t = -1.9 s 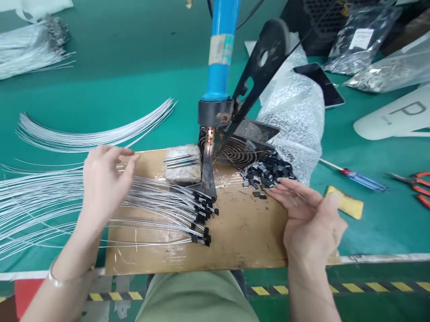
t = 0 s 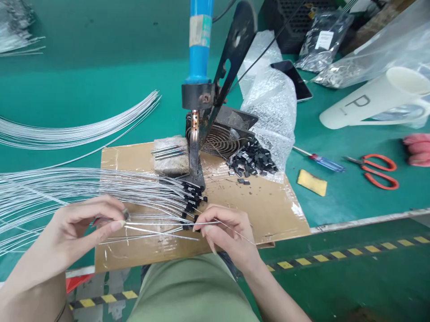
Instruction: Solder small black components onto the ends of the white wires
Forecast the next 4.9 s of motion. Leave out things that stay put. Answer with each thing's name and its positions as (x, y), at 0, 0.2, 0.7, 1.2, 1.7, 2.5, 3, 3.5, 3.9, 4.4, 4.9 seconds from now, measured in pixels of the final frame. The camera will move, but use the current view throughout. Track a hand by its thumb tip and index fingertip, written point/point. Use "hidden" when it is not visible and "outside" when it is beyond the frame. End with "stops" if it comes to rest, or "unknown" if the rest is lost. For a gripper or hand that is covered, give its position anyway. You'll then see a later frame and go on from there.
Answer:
pair of white wires: (129, 225) (129, 225) (131, 225) (126, 227) (141, 216) (121, 200) (121, 200) (121, 201) (122, 200) (122, 202) (124, 205)
thin solder wire: (234, 232) (232, 228) (229, 238) (227, 217) (230, 233) (215, 193) (225, 213) (225, 211) (226, 210) stops
left hand: (118, 221)/(124, 228) (116, 223)/(122, 229) (117, 222)/(123, 228) (110, 227)/(116, 232) unknown
right hand: (196, 226)/(195, 233) (211, 212)/(201, 219) (190, 237)/(195, 243) (204, 221)/(211, 230) (197, 220)/(199, 233) (233, 191)/(218, 213) (193, 204)/(190, 201) (193, 205)/(191, 205) (195, 205)/(193, 209) (197, 201)/(194, 205) (201, 198)/(193, 197)

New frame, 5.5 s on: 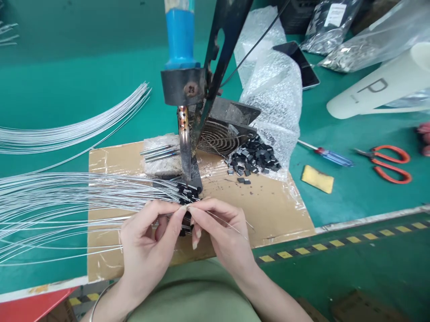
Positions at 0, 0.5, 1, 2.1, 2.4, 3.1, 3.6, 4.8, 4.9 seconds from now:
pair of white wires: (109, 220) (109, 219) (108, 220) (106, 222) (105, 220) (108, 215) (110, 213) (112, 197) (112, 196)
thin solder wire: (224, 222) (224, 220) (225, 217) (278, 208) (285, 213) (231, 221) (231, 222) (236, 221) (234, 219)
small black component: (247, 182) (247, 182) (247, 182) (245, 183) (244, 188) (192, 205) (192, 206) (185, 186) (185, 185)
left hand: (179, 210)/(183, 216) (181, 212)/(185, 220) (181, 215)/(185, 221) (178, 205)/(178, 208) (176, 205)/(176, 210) (185, 211)/(186, 217) (185, 212)/(186, 217) (183, 189)/(181, 193) (182, 188)/(180, 192)
right hand: (191, 211)/(188, 214) (192, 212)/(190, 216) (194, 212)/(191, 217) (244, 185)/(247, 184) (244, 190)/(252, 189) (195, 204)/(191, 204) (194, 205)/(189, 205) (203, 198)/(212, 211) (202, 197)/(211, 210)

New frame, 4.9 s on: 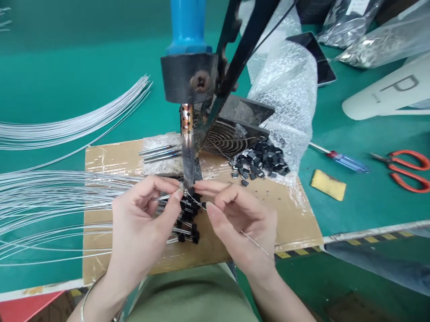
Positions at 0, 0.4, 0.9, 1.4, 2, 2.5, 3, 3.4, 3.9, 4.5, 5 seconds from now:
right hand: (204, 204)/(214, 220) (204, 202)/(214, 219) (205, 206)/(216, 222) (204, 204)/(213, 219) (204, 204)/(215, 218) (204, 202)/(213, 217) (204, 203)/(215, 219) (203, 203)/(212, 217) (203, 203)/(211, 219) (202, 206)/(207, 220) (200, 207)/(204, 220)

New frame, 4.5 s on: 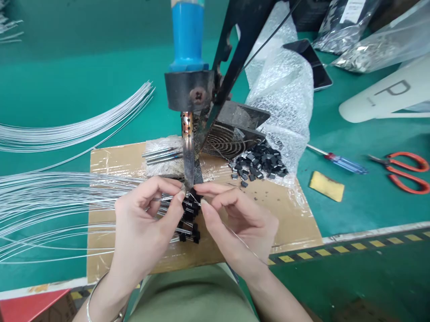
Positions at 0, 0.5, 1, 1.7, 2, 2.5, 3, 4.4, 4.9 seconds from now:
pair of white wires: hidden hidden hidden hidden hidden hidden hidden (69, 140) (114, 105)
thin solder wire: (232, 233) (233, 234) (232, 236) (232, 235) (233, 236) (231, 235) (231, 233) (238, 226) (238, 226)
left hand: (182, 195)/(183, 200) (182, 195)/(182, 201) (180, 197)/(182, 204) (181, 196)/(183, 203) (180, 195)/(182, 203) (182, 196)/(183, 203) (181, 197)/(182, 204) (125, 126)/(119, 125) (106, 113)/(109, 104)

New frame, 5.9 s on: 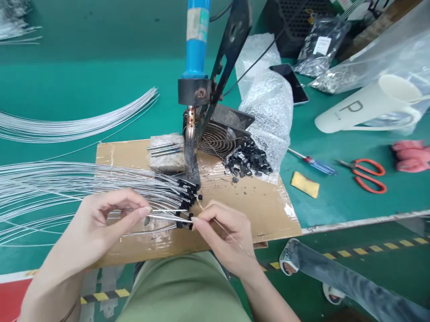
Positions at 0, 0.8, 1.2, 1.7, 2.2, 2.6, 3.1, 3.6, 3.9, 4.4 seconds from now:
pair of white wires: (114, 213) (115, 204) (114, 206) (115, 205) (116, 206) (116, 206) (118, 205) stops
thin solder wire: (223, 228) (217, 225) (230, 203) (223, 218) (226, 217) stops
left hand: (148, 210)/(148, 218) (182, 217)/(186, 228) (183, 207)/(183, 217) (182, 207)/(185, 214) (182, 209)/(184, 215) (185, 209)/(187, 217) (187, 211)/(187, 219) (185, 208)/(186, 217) (182, 207)/(183, 215) (183, 207)/(184, 214)
right hand: (192, 218)/(197, 235) (190, 215)/(191, 230) (237, 191)/(208, 207) (191, 209)/(188, 209) (194, 208)/(189, 205) (193, 211)/(192, 209) (196, 210)/(193, 211) (198, 206)/(192, 208) stops

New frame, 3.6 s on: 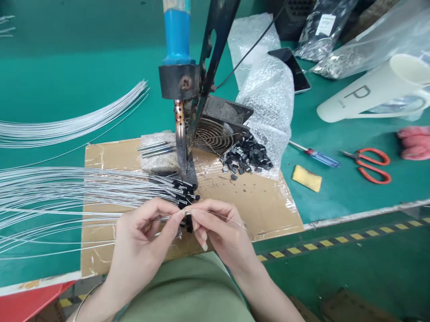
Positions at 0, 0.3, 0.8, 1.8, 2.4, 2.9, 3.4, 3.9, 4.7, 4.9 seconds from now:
thin solder wire: (225, 217) (225, 220) (225, 220) (223, 219) (226, 215) (225, 219) (236, 208) (267, 204) (230, 215) (228, 216)
small black component: (233, 176) (233, 176) (233, 176) (233, 176) (233, 176) (233, 176) (233, 176) (233, 177) (189, 201) (187, 201)
left hand: (180, 213)/(183, 222) (178, 212)/(179, 219) (179, 211)/(180, 218) (178, 209)/(178, 216) (177, 212)/(179, 216) (178, 210)/(179, 214) stops
right hand: (193, 211)/(187, 213) (193, 209)/(187, 213) (193, 209)/(190, 213) (190, 210)/(188, 211) (193, 210)/(191, 213) (194, 208)/(191, 209) (215, 193)/(206, 192) (231, 178)/(234, 181) (193, 201)/(190, 199) (192, 201)/(188, 199)

